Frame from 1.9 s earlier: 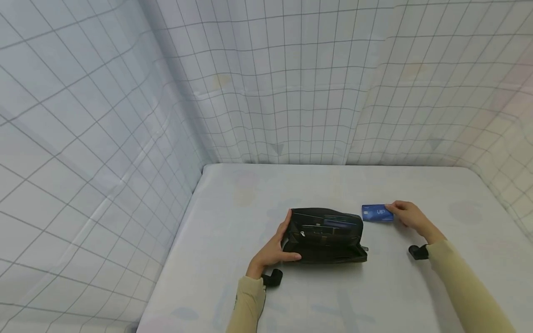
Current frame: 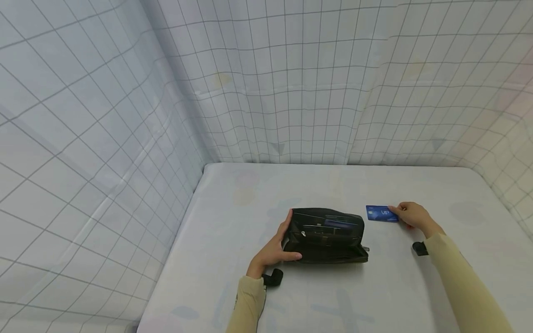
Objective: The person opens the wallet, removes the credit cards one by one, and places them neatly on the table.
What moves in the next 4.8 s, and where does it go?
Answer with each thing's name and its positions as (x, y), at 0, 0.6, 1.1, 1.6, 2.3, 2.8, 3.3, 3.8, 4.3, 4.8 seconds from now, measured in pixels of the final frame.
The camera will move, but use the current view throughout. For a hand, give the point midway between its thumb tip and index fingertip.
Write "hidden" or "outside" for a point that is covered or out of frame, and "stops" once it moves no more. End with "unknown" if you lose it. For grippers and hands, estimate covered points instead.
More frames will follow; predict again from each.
right hand: (384, 213) (386, 213) (387, 213) (385, 213) (353, 216) (348, 221) (346, 220) stops

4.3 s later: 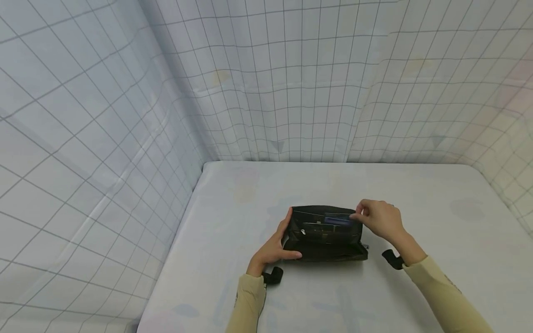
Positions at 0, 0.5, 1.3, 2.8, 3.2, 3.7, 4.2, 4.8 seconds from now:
black VIP card: hidden hidden (342, 217) (341, 215) (342, 214) (343, 212) (344, 209) (349, 204)
right hand: (346, 217) (345, 215) (345, 219) (347, 216) (347, 215) (347, 215) (350, 213) (354, 209)

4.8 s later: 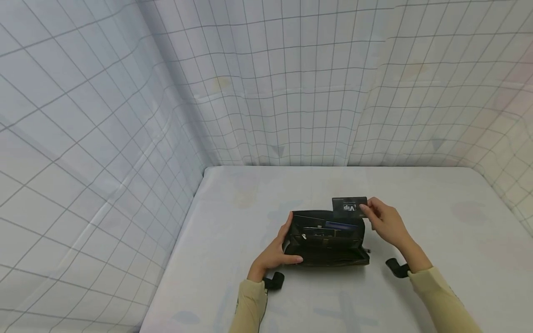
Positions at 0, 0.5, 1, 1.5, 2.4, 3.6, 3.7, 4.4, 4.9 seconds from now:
black VIP card: (350, 207) (364, 204) (376, 204) (401, 205) (418, 213) stops
right hand: (355, 212) (367, 208) (381, 208) (406, 209) (423, 217) (419, 216) (418, 216) (420, 219) (423, 219)

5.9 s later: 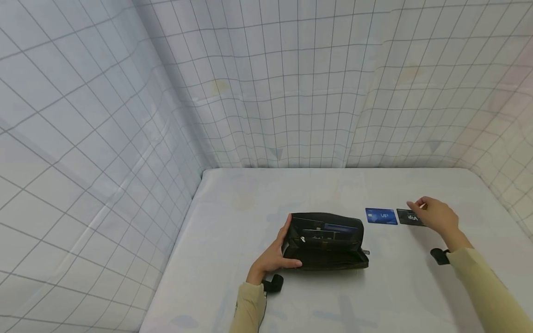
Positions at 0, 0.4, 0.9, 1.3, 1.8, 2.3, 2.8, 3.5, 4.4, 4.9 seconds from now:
right hand: (403, 207) (372, 202) (327, 215) (316, 225) (315, 225) (313, 226) (313, 226) (314, 224) stops

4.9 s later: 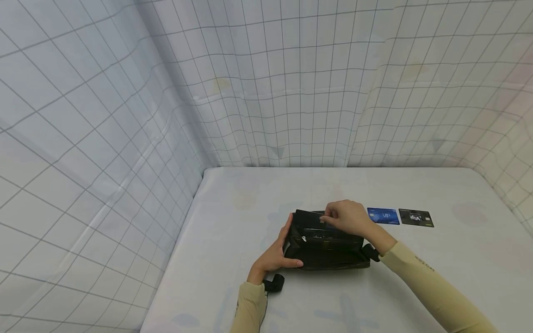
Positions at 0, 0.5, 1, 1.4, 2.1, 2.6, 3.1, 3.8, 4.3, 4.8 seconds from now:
plain black card: (311, 221) (311, 221) (313, 220) (318, 219) (328, 214) (348, 205) (374, 200) (423, 211) (446, 216) (454, 218)
right hand: (315, 220) (315, 219) (315, 217) (317, 214) (328, 209) (348, 199) (377, 195) (424, 205) (447, 207) (455, 209)

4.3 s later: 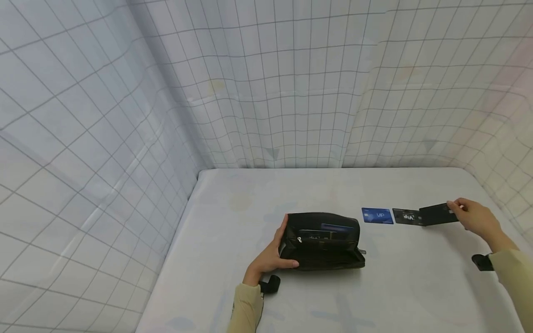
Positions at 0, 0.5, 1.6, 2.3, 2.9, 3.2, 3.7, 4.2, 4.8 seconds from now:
right hand: (439, 206) (447, 208) (451, 210) (450, 212) (444, 210) (425, 201) (385, 199) (348, 221) (337, 233)

